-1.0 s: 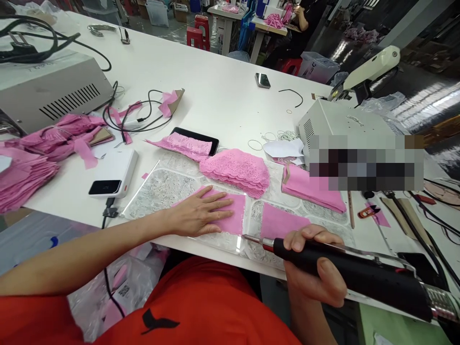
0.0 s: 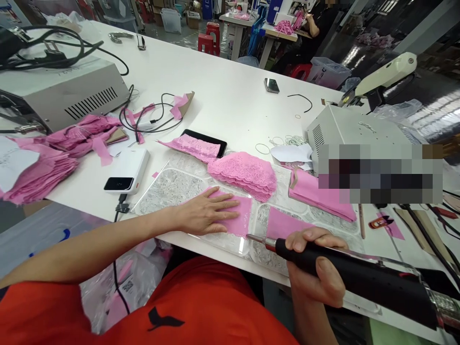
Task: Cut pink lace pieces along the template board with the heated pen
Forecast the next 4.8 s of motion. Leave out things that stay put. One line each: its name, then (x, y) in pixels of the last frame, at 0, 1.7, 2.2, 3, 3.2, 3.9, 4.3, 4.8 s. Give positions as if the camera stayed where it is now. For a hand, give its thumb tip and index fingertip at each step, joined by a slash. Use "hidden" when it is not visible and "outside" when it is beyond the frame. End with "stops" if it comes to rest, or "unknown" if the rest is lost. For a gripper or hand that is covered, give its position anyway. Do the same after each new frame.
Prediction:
black heated pen: (364, 278) (317, 262) (274, 238) (230, 226) (231, 227) (281, 196) (279, 192) (274, 192)
left hand: (226, 230)/(240, 216) (177, 212)/(201, 210) (178, 211)/(201, 211) (180, 214)/(201, 213) (181, 214)/(200, 213) (192, 213)/(207, 208) (203, 212)/(213, 207) (203, 213)/(212, 209)
right hand: (320, 259)/(322, 247) (325, 271)/(323, 248) (253, 231)/(251, 214) (207, 219)/(206, 208) (205, 218)/(205, 212) (252, 185)/(255, 177) (249, 182)/(252, 174) (248, 184)/(252, 175)

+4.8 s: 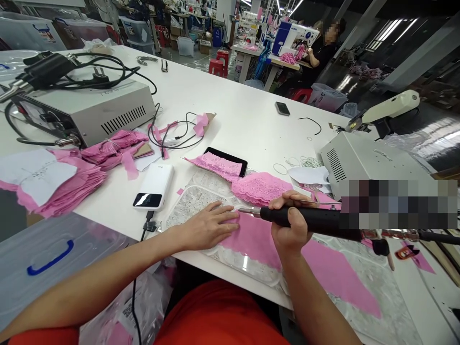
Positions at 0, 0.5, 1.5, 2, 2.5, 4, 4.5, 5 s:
black heated pen: (322, 221) (318, 220) (316, 224) (315, 224) (308, 225) (285, 230) (343, 232) (359, 236)
left hand: (231, 234)/(239, 229) (231, 234)/(238, 229) (207, 248)/(219, 241) (205, 251)/(218, 243) (199, 253)/(212, 247) (196, 254)/(210, 250) (200, 247)/(216, 242) (235, 230)/(242, 222)
right hand: (290, 209)/(293, 200) (284, 208)/(288, 203) (281, 214)/(285, 207) (279, 213)/(282, 208) (271, 216)/(274, 210) (249, 222)/(253, 216) (296, 217)/(301, 211) (315, 217)/(319, 212)

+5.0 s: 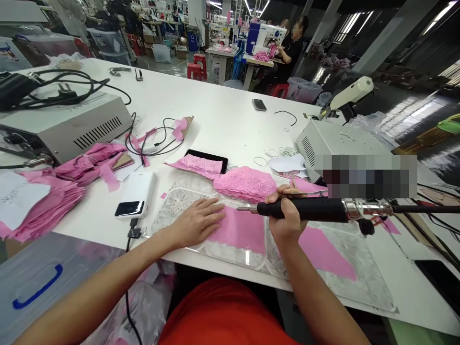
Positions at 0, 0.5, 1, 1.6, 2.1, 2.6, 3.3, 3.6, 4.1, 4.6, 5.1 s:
black heated pen: (316, 210) (308, 207) (334, 209) (326, 208) (357, 215) (366, 218) (361, 216) (358, 216) (401, 222) (394, 222) (390, 220)
left hand: (219, 225)/(226, 216) (217, 225)/(225, 217) (216, 223)/(225, 216) (215, 223)/(225, 216) (245, 226)/(250, 222) (262, 231)/(266, 223) (261, 231)/(266, 223) (261, 231)/(265, 224) (271, 233)/(273, 227) (288, 246)/(291, 237) (287, 248)/(291, 239)
right hand: (281, 200)/(285, 195) (274, 198)/(278, 194) (295, 198)/(299, 195) (288, 199)/(291, 197) (319, 204)/(322, 199) (326, 205)/(328, 200) (320, 203)/(323, 199) (316, 203)/(320, 200) (347, 206)/(351, 202) (347, 208)/(352, 203) (343, 206)/(348, 204)

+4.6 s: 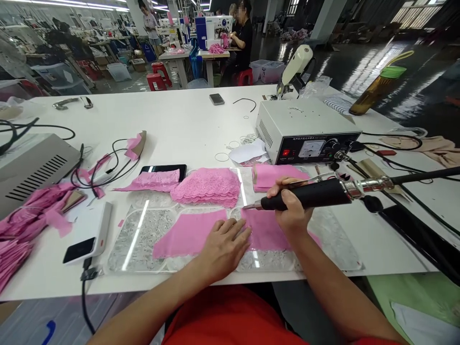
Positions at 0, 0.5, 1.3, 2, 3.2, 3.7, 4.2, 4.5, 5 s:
black heated pen: (320, 195) (316, 194) (321, 198) (322, 198) (356, 200) (354, 198) (378, 200) (377, 201) (409, 206)
left hand: (248, 242)/(252, 232) (249, 244)/(252, 234) (248, 259)/(253, 249) (248, 264)/(254, 252) (248, 229)/(251, 218) stops
right hand: (282, 191)/(285, 185) (278, 191)/(282, 187) (285, 199)/(286, 193) (289, 204)/(287, 198) (317, 196)/(320, 190) (313, 195)/(315, 189) (332, 197)/(333, 190) (333, 199)/(334, 192) (358, 199)/(359, 194)

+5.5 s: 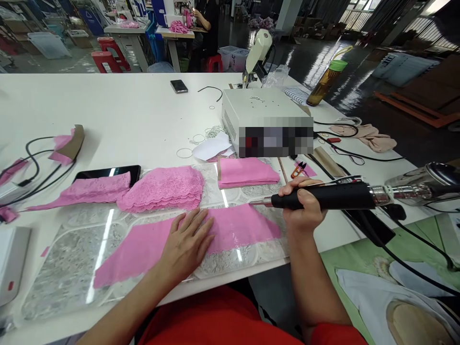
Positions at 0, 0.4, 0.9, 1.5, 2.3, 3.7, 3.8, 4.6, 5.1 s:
black heated pen: (338, 196) (371, 215) (367, 212) (392, 224) (421, 241) (341, 267) stops
pink lace piece: (140, 250) (140, 250) (140, 250) (140, 250) (140, 250) (140, 250) (140, 250) (141, 268) (108, 285)
pink lace piece: (237, 226) (237, 226) (237, 226) (237, 226) (237, 226) (180, 230) (170, 244) (136, 266) (99, 287)
left hand: (209, 233)/(214, 220) (232, 257)/(240, 242) (245, 262)/(252, 246) (247, 264)/(255, 249) (248, 265)/(256, 249) (156, 224)/(157, 225) (134, 240)/(134, 239) (97, 291)/(101, 277) (70, 271)/(80, 275)
right hand: (299, 193)/(302, 190) (326, 207)/(326, 199) (320, 205)/(321, 200) (340, 218)/(341, 209) (360, 229)/(361, 220) (300, 264)/(301, 254) (262, 276)/(262, 264) (188, 269)/(182, 268) (159, 250)/(171, 252)

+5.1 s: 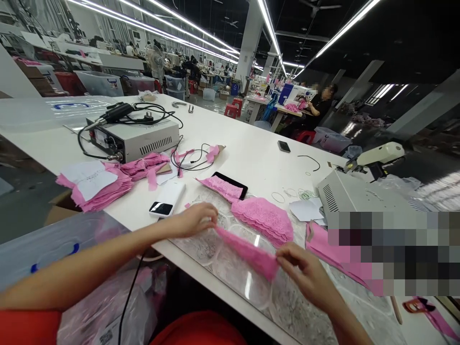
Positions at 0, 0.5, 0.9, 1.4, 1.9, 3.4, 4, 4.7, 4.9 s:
pink lace piece: (248, 252) (223, 185) stops
pink lace piece: (248, 249) (223, 182) stops
pink lace piece: hidden hidden hidden (264, 210) (265, 210) (238, 250) stops
left hand: (216, 223)/(215, 229) (205, 175)/(204, 177) (200, 183)/(199, 184) (247, 210)/(248, 210) unknown
right hand: (276, 256)/(277, 265) (245, 187)/(242, 189) (239, 199)/(234, 200) (277, 227)/(276, 224) (275, 223)/(276, 221) (266, 222)/(260, 219) (267, 222)/(260, 219) (256, 211)/(253, 208) (255, 201)/(252, 204)

